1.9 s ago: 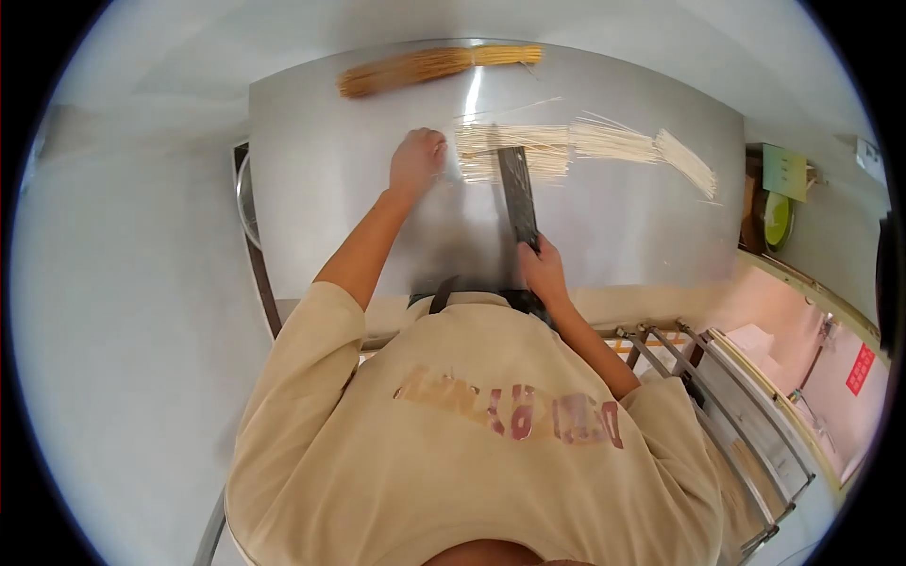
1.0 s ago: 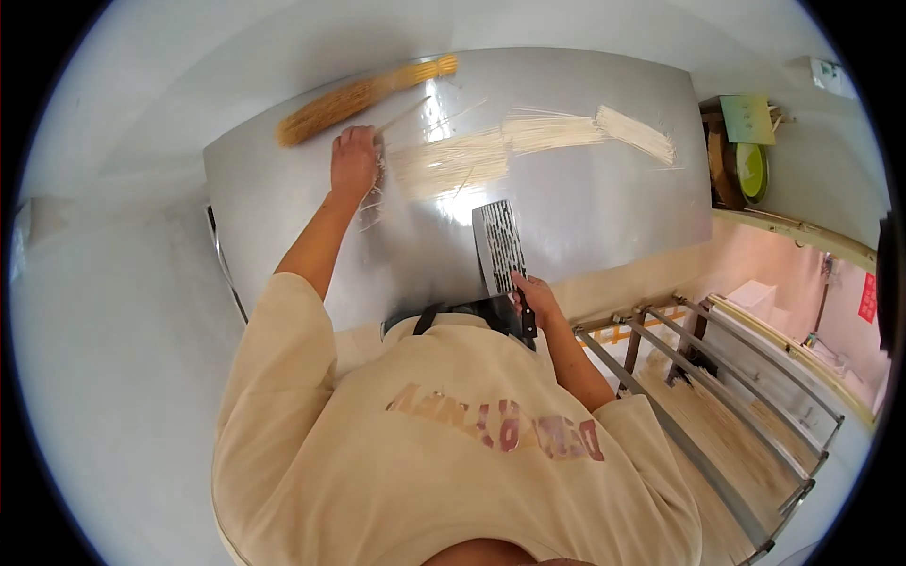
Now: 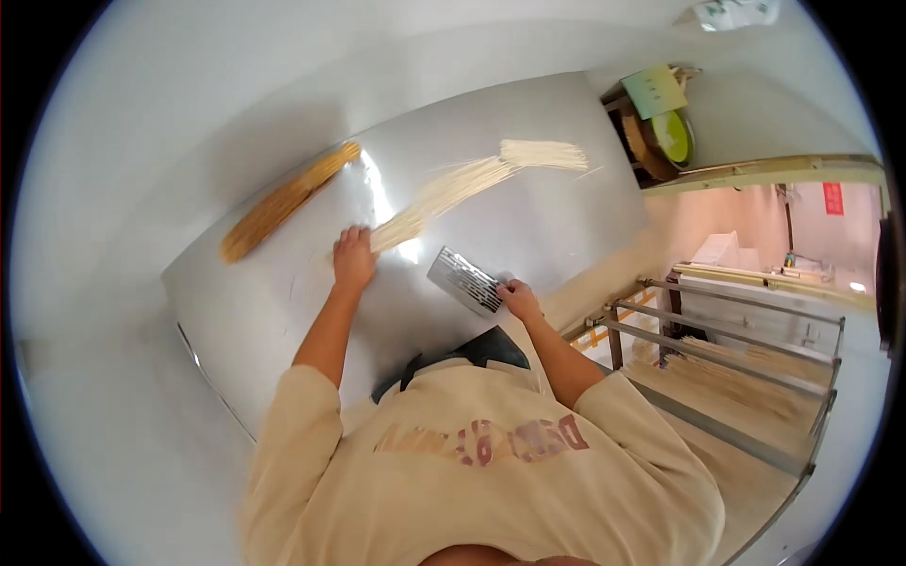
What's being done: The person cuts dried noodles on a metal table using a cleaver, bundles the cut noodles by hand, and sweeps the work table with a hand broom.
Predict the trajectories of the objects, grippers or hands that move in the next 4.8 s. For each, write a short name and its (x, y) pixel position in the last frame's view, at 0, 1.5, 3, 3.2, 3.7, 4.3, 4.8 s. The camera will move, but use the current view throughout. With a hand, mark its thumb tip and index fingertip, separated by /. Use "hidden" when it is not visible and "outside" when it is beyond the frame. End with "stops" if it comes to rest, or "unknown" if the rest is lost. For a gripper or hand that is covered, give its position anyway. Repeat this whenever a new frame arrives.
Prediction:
cleaver with black handle: (471, 284) (489, 262) stops
clear plastic bag with green print: hidden (766, 38) (631, 221) (640, 215) (634, 198) (628, 190) (623, 181)
bundle of cut dried noodles: (394, 231) (373, 245) stops
left hand: (373, 257)/(368, 235) (516, 276)/(495, 255) (634, 183)/(606, 161) (646, 175)/(633, 172) (637, 180)/(624, 176) (623, 173)/(616, 173) (632, 182)/(604, 161)
right hand: (497, 287)/(505, 291) (771, 58)/(761, 54) (650, 182)/(640, 187) (645, 171)/(636, 173) (647, 172)/(641, 175) (631, 167)/(638, 177) (625, 156)/(626, 154)

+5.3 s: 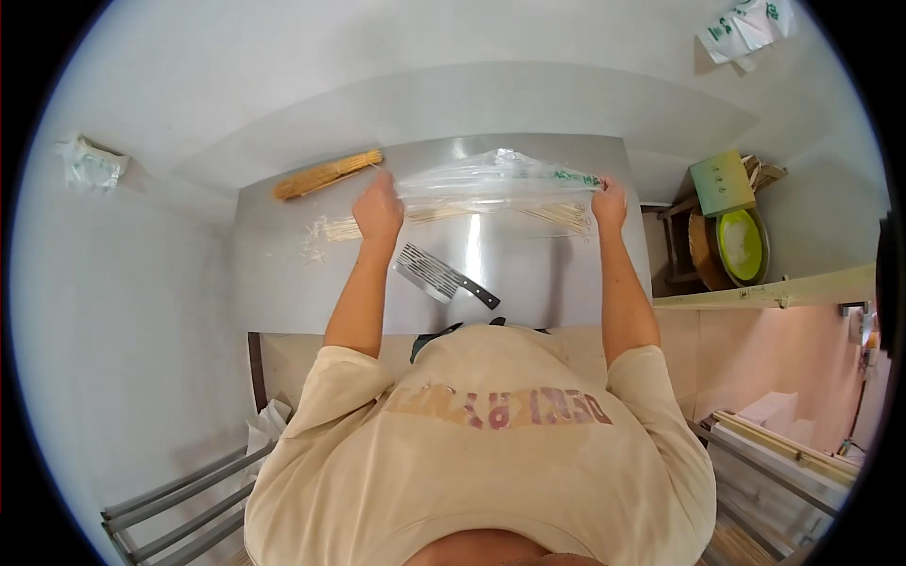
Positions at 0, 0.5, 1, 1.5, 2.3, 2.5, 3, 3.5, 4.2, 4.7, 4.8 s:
cleaver with black handle: (440, 276) (440, 276) (440, 276) (440, 276) (440, 276) (440, 276) (440, 276) (440, 276) (426, 285) (407, 273) (401, 270)
clear plastic bag with green print: (495, 175) (496, 189) (492, 116) (486, 189) (445, 148) (443, 150) (440, 142) (442, 150) stops
bundle of cut dried noodles: (354, 226) (354, 226) (354, 226) (354, 226) (354, 226) (354, 226) (354, 226) (354, 226) (365, 228) (360, 246) (357, 245)
left hand: (391, 198)/(389, 184) (468, 185)/(472, 167) (362, 154)/(374, 132) (395, 206)/(412, 189) (384, 151)/(389, 160) (386, 150)/(393, 158) (418, 169)/(429, 156) (381, 158)/(389, 156) (361, 233)/(364, 222) (356, 249)/(360, 242) (354, 247)/(358, 240)
right hand: (594, 185)/(595, 177) (516, 148)/(513, 144) (603, 144)/(582, 116) (573, 175)/(569, 171) (510, 151)/(506, 155) (502, 133)/(506, 138) (446, 154)/(443, 129) (435, 146)/(435, 143) (439, 295)/(440, 287) (412, 290)/(411, 288) (408, 284)/(407, 282)

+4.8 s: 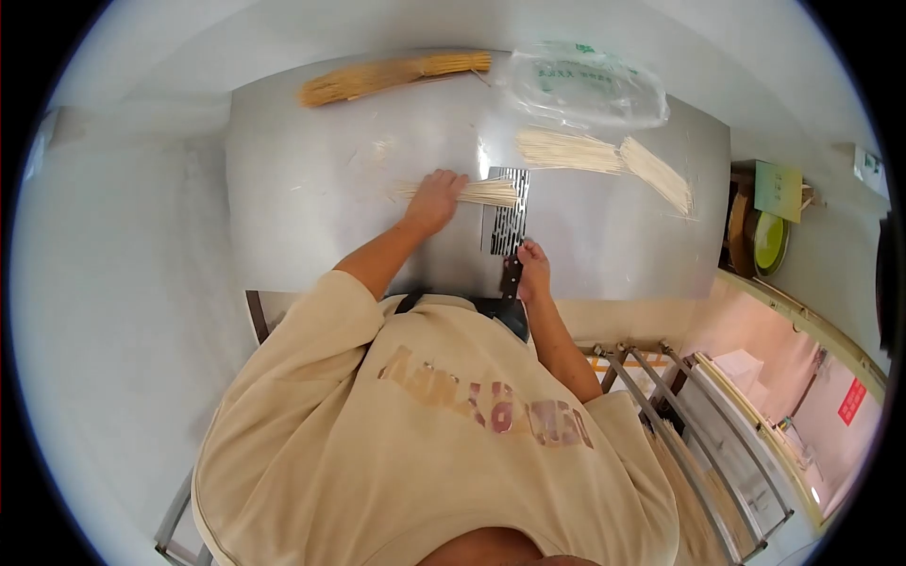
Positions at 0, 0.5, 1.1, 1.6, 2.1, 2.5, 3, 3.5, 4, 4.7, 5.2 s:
cleaver with black handle: (507, 224) (514, 222) (490, 241) stops
bundle of cut dried noodles: (459, 191) (433, 171) (468, 196) (464, 177) (391, 216) (408, 220) (378, 258) (319, 238) (383, 205) (405, 206) (485, 157)
left hand: (454, 195)/(462, 186) (455, 178)/(442, 189) (390, 195)/(395, 162) (448, 248)/(459, 225) (405, 232)/(404, 242) (405, 249)/(421, 259) (359, 297)/(357, 314) (325, 274)/(333, 289) (389, 228)/(396, 236) (401, 236)/(406, 252) (405, 190)/(393, 160)
right hand: (520, 246)/(518, 243) (527, 220)/(544, 208) (460, 177)/(453, 175) (476, 122)/(462, 147) (446, 203)/(437, 221) (403, 208)/(390, 216) (444, 151)/(427, 156) (471, 183)/(470, 179) (425, 209)/(432, 218) (413, 168)/(391, 172) (510, 116)/(497, 120)

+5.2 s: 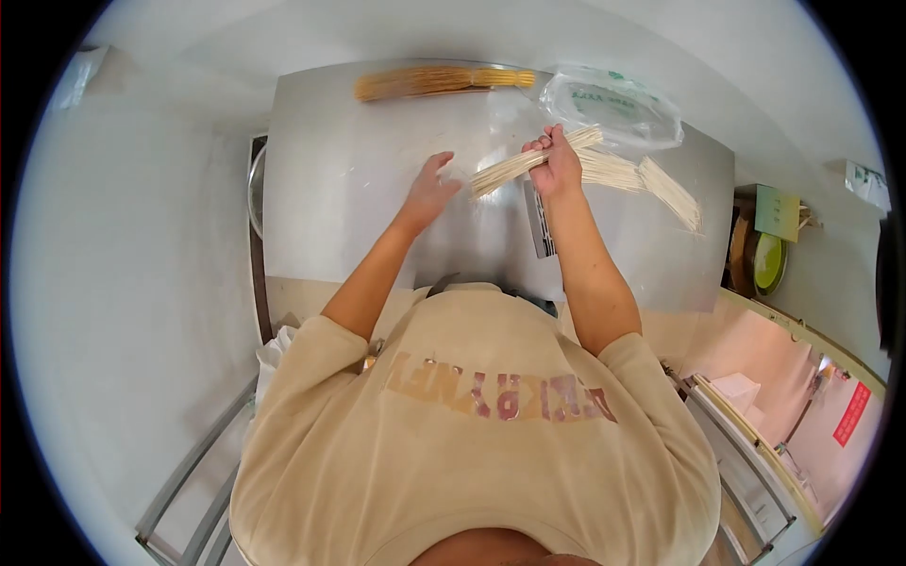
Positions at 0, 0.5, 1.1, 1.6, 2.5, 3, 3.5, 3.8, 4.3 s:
bundle of cut dried noodles: (534, 161) (500, 168) (492, 150) (404, 140) (461, 143) (420, 140) (473, 157) (504, 177) (539, 146)
left hand: (464, 181)/(451, 156) (490, 209)/(513, 208) (469, 214)/(469, 217) (352, 171)/(356, 168) (453, 206)/(455, 204) (415, 199)/(413, 198) (463, 217)/(477, 213) (479, 209)/(509, 214) (434, 158)/(441, 152)
right hand: (560, 127)/(548, 129) (554, 119)/(506, 111) (569, 132)/(502, 124) (576, 172)/(535, 173) (459, 183)/(464, 200) (448, 203)/(455, 213) (494, 141)/(456, 145) (529, 131)/(503, 131) (559, 114)/(547, 121)

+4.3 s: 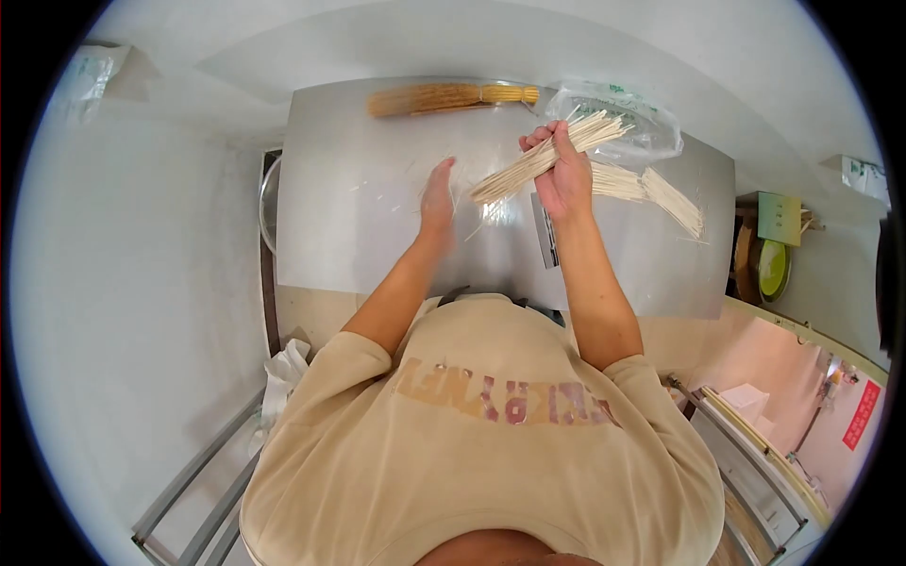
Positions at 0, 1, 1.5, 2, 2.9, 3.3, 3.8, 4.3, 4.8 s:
cleaver with black handle: (545, 238) (545, 238) (545, 238) (545, 238) (597, 271) (606, 255) (596, 249) (587, 253) (585, 249)
bundle of cut dried noodles: (545, 157) (556, 178) (573, 186) (609, 120) stops
bundle of cut dried noodles: (612, 181) (612, 181) (612, 181) (612, 181) (617, 180) (617, 183) (602, 224) (511, 209) (474, 215)
left hand: (447, 167)/(453, 162) (534, 203)/(549, 225) (525, 165)/(544, 179) (532, 167)/(525, 161) (587, 188)/(602, 164) (590, 187)/(596, 176) (569, 229)/(575, 221) (517, 219)/(518, 226) (473, 227)/(482, 232)
right hand: (563, 123)/(551, 130) (618, 156)/(550, 136) (600, 152)/(596, 168) (652, 118)/(635, 122) (597, 300)/(596, 296) (606, 280)/(603, 273) (598, 274)/(594, 266) (599, 277)/(594, 271) (581, 225)/(581, 217)

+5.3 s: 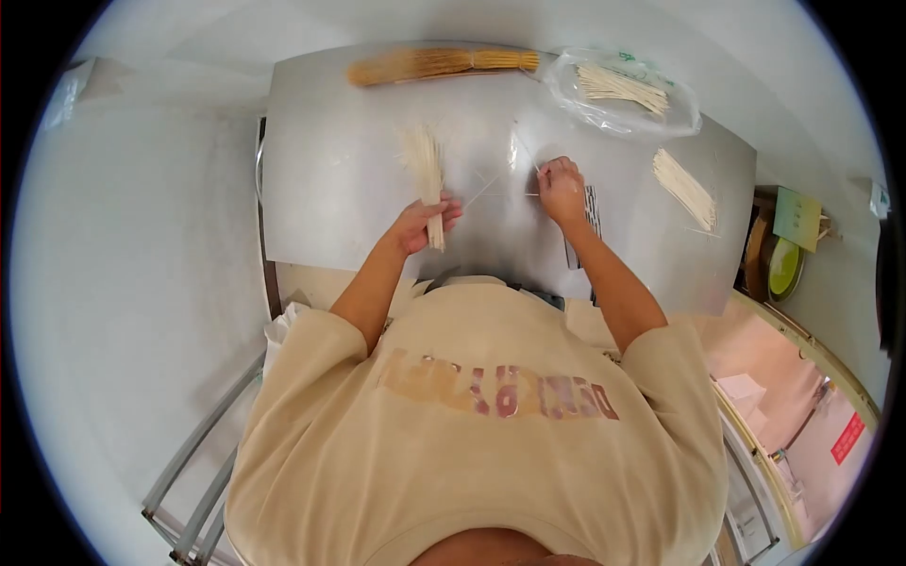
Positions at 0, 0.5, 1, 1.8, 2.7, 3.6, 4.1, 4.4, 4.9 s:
bundle of cut dried noodles: (429, 187) (465, 192) (495, 198) (451, 193) (563, 169) (568, 185) (589, 171) (627, 124) (634, 90)
left hand: (445, 201)/(450, 197) (481, 212)/(488, 209) (491, 221)/(501, 219) (466, 214)/(472, 222) (489, 175)/(479, 154) (540, 222)/(550, 231) (502, 163)/(536, 169) (493, 153)/(514, 165) (479, 151)/(498, 161)
right hand: (539, 175)/(543, 173) (479, 188)/(475, 195) (502, 168)/(491, 171) (495, 173)/(477, 187) (575, 131)/(561, 147) (614, 149)/(551, 133) (590, 139)/(580, 162) (628, 103)/(622, 117) (640, 83)/(625, 79)

